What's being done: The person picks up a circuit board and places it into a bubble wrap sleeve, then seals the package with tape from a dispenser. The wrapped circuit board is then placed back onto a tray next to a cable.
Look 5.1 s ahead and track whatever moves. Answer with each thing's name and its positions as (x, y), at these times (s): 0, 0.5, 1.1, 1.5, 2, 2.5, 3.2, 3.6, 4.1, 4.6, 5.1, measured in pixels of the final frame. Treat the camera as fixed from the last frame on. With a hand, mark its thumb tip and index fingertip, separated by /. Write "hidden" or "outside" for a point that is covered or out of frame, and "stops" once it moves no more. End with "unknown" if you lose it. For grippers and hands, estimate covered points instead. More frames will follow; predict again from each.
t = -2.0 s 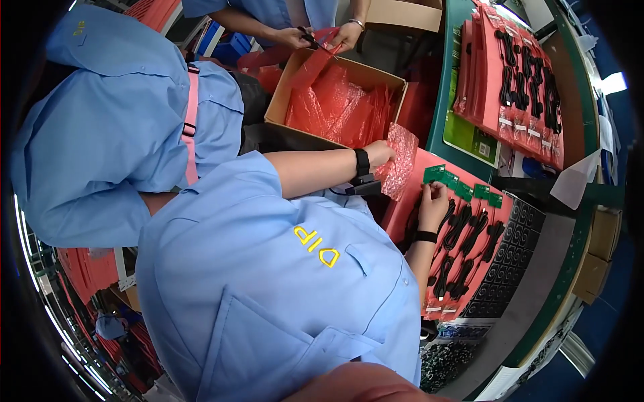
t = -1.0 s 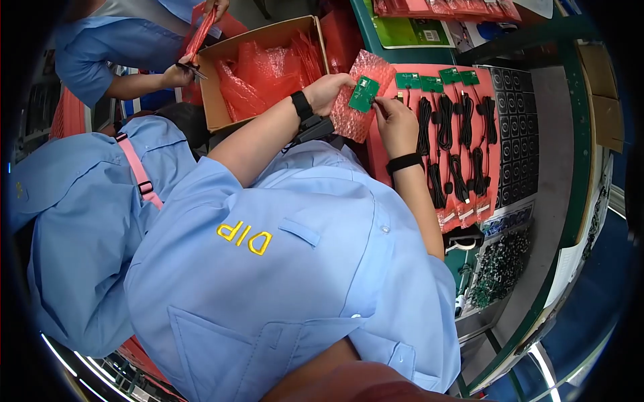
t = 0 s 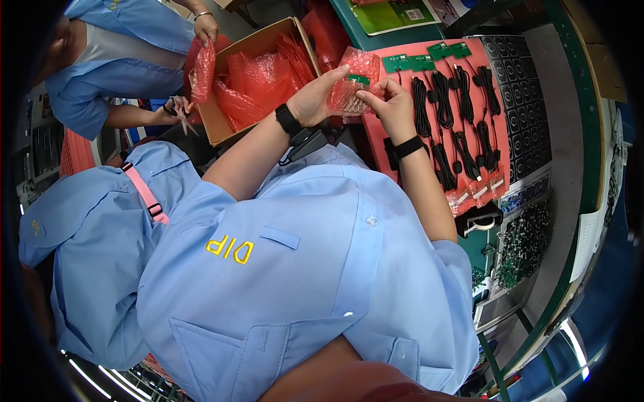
green circuit board with cable: (356, 85) (348, 97) (340, 64) (351, 59) (356, 64) (370, 83) (371, 89) (368, 80) stops
pink bubble wrap sleeve: (354, 82) (346, 96) (338, 63) (348, 57) (353, 63) (369, 83) (371, 90) (368, 81) (364, 77) stops
pink bubble wrap sleeve: hidden hidden hidden hidden hidden hidden hidden hidden hidden (348, 77) (280, 63)
strip of white tape: hidden hidden hidden hidden (441, 218) (378, 102) (362, 88) (366, 81) stops
left hand: (353, 82)/(364, 75) (346, 81)/(360, 78) (344, 55)/(350, 55) (352, 50)/(357, 49) (358, 56)/(363, 52) (366, 87)/(374, 72) (372, 68)/(373, 73) (355, 60)/(348, 46) (255, 85)/(255, 84) (336, 77)/(351, 73) (276, 64)/(290, 72)
right hand: (362, 95)/(368, 85) (366, 99)/(359, 79) (440, 162)/(443, 153) (470, 212)/(463, 211) (446, 219)/(446, 219) (384, 101)/(404, 83) (363, 96)/(373, 92) (380, 106)/(393, 89) (378, 109)/(382, 95) (358, 71)/(357, 62) (400, 67)/(410, 63)

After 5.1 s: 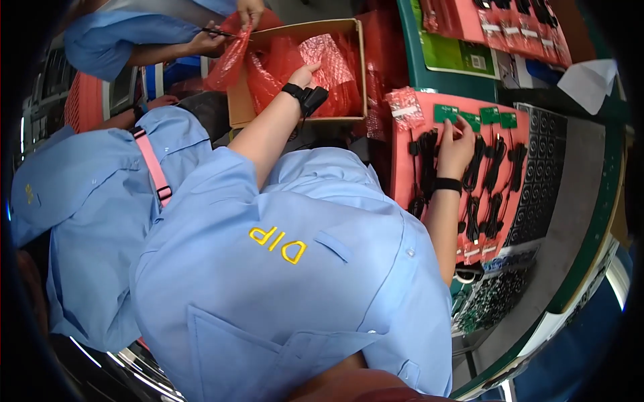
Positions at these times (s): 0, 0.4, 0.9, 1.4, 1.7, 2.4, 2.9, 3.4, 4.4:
green circuit board with cable: (446, 115) (448, 117) (444, 123) (426, 113) (422, 111) (426, 110) (410, 117) (422, 130) (425, 139)
pink bubble wrap sleeve: (326, 61) (337, 60) (419, 100) (422, 110) (420, 108) (424, 109) (410, 115) (421, 129) (423, 140)
left hand: (321, 62)/(332, 74) (333, 59)/(344, 65) (416, 94)/(420, 92) (429, 108)/(434, 107) (419, 105)/(427, 102) (422, 113)/(430, 104) (417, 107)/(425, 109) (428, 124)/(434, 124) (432, 138)/(437, 136)
right hand: (448, 119)/(458, 117) (445, 130)/(454, 131) (446, 136)/(450, 130) (432, 130)/(435, 125) (436, 127)/(441, 119) (428, 119)/(441, 108) (426, 124)/(426, 112) (437, 134)/(442, 122) (439, 144)/(441, 135)

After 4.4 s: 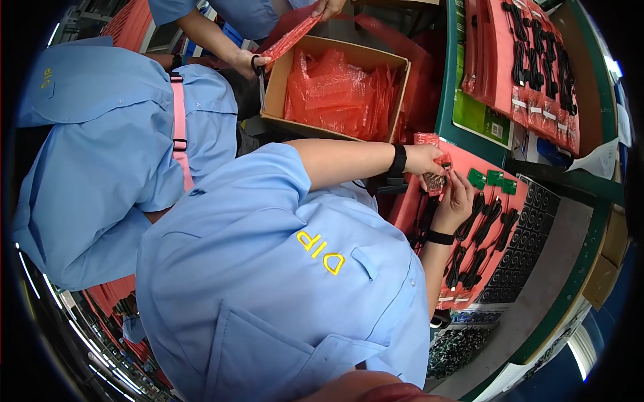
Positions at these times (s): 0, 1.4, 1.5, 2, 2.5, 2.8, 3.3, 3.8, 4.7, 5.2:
green circuit board with cable: (438, 171) (429, 141) (434, 142) (440, 115) (447, 113) (447, 137) (452, 148) (453, 149) (442, 152) (443, 154)
pink bubble wrap sleeve: (436, 171) (428, 138) (433, 139) (440, 114) (447, 112) (447, 136) (452, 148) (453, 149) (442, 152) (443, 154)
strip of white tape: hidden hidden hidden hidden (418, 285) (426, 303) (463, 155) (462, 154) (451, 152) (448, 154)
left hand: (444, 171)/(448, 172) (447, 138)/(450, 144) (452, 140)/(453, 147) (459, 124)/(461, 124) (462, 123)/(463, 124) (462, 144)/(464, 143) (463, 155)/(464, 152) (463, 155)/(465, 153) (469, 146)/(463, 153) (456, 138)/(451, 142)
right hand: (450, 178)/(454, 170) (446, 155)/(451, 146) (453, 165)/(460, 157) (434, 306)/(431, 305) (414, 285)/(411, 282) (428, 301)/(428, 299) (470, 162)/(483, 166) (468, 158)/(476, 161) (448, 160)/(452, 163) (440, 161)/(450, 159)

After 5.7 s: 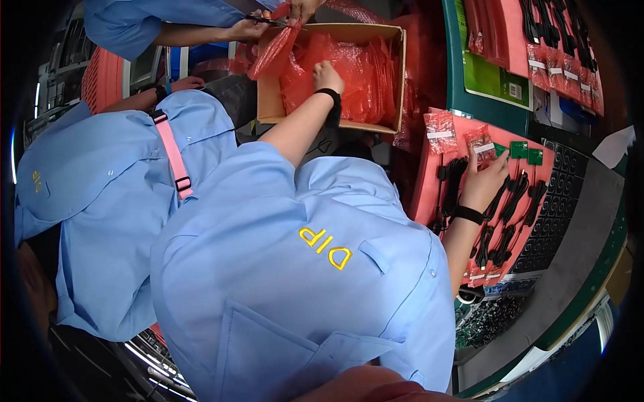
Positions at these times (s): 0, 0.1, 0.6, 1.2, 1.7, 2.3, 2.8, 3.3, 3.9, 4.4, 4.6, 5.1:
green circuit board with cable: (501, 151) (501, 151) (501, 151) (497, 137) (510, 163) (489, 144) (494, 144) (501, 151) (503, 157) (501, 133) (501, 133) (498, 142)
pink bubble wrap sleeve: hidden hidden (422, 90) (483, 108) (505, 123) (492, 145) (500, 148) (509, 153) (507, 161) (504, 137) (504, 137) (501, 144)
left hand: (332, 74)/(328, 65) (304, 76)/(300, 72) (416, 69)/(421, 70) (474, 90)/(474, 83) (505, 111)/(500, 105) (504, 136)/(501, 140) (498, 143)/(502, 145) (505, 142)/(507, 145) (512, 145)/(508, 152) (503, 119)/(503, 120) (501, 117)/(501, 118) (499, 125)/(497, 125)
right hand: (477, 150)/(502, 151) (477, 147)/(502, 143) (458, 135)/(470, 120) (494, 149)/(500, 153) (507, 174)/(509, 177) (485, 160)/(486, 160) (483, 174)/(495, 169) (495, 154)/(500, 156) (493, 170)/(504, 159) (469, 289)/(466, 284) (458, 272)/(453, 268) (442, 265)/(440, 265)

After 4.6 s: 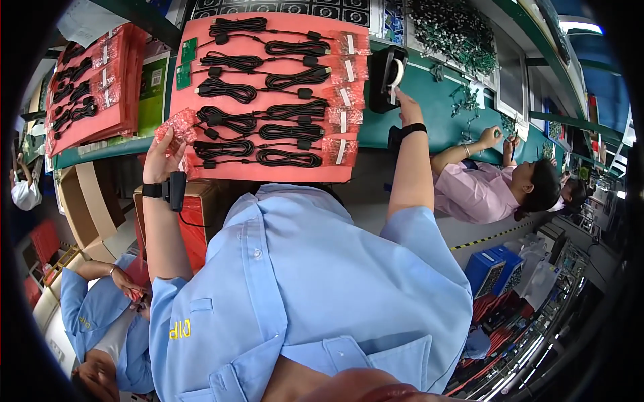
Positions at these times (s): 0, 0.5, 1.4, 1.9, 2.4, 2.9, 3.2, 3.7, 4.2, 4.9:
green circuit board with cable: (178, 129) (183, 134) (178, 155) (190, 141) (167, 162) stops
green circuit board with cable: (183, 76) (183, 76) (183, 76) (183, 76) (183, 76) (183, 76) (198, 87) (195, 136) (185, 138) (184, 135)
pink bubble wrap sleeve: (177, 129) (182, 134) (179, 154) (191, 140) (167, 161) stops
pink bubble wrap sleeve: hidden hidden hidden hidden hidden (157, 231) (155, 176) (192, 128) (187, 137) (181, 127)
strip of white tape: (393, 94) (393, 99) (184, 151) (187, 145) (170, 160) stops
left hand: (168, 131)/(172, 125) (172, 136)/(177, 130) (186, 149)/(188, 139) (187, 122)/(193, 122) (175, 201)/(167, 204) (164, 226)/(160, 228) (154, 175)/(153, 168) (190, 128)/(197, 121) (185, 131)/(192, 121) (185, 135)/(184, 120)
right hand: (398, 90)/(395, 94) (391, 110)/(392, 111) (192, 149)/(200, 121) (213, 159)/(206, 139) (207, 91)/(206, 74) (201, 86)/(204, 75) (213, 83)/(215, 73) (210, 118)/(208, 114) (202, 125)/(198, 118) (193, 121)/(192, 103)

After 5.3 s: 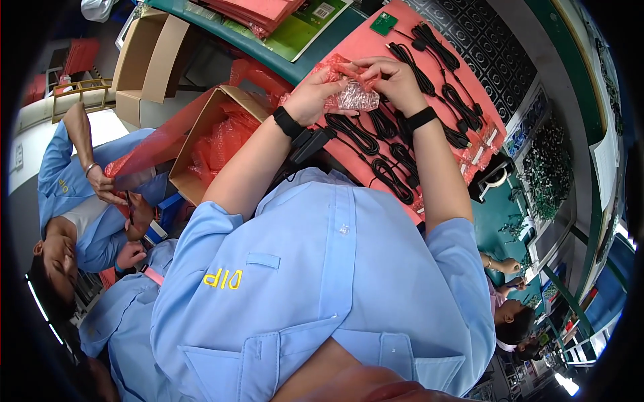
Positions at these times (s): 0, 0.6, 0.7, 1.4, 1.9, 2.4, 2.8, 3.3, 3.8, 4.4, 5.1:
green circuit board with cable: (354, 90) (359, 88) (357, 78) (344, 64) (359, 81) (361, 84) (361, 80) (371, 55) stops
pink bubble wrap sleeve: (349, 85) (352, 83) (349, 76) (335, 60) (355, 79) (359, 84) (361, 79) (370, 54) stops
strip of white tape: hidden hidden hidden (477, 181) (477, 170) (362, 87) (359, 88) (374, 57) stops
left hand: (344, 83)/(355, 71) (353, 79)/(347, 74) (346, 73)/(343, 63) (340, 63)/(337, 50) (356, 83)/(357, 71) (361, 86)/(360, 74) (365, 59)/(368, 67) (335, 66)/(314, 47) (268, 161)/(241, 161) (279, 168)/(281, 170) (255, 142)/(249, 148)
right hand: (366, 85)/(362, 76) (379, 105)/(373, 95) (394, 134)/(391, 123) (476, 191)/(471, 187) (479, 182)/(477, 174) (364, 97)/(384, 76) (362, 95)/(377, 66) (421, 91)/(430, 74) (377, 88)/(378, 74) (364, 98)/(364, 83) (371, 105)/(372, 91)

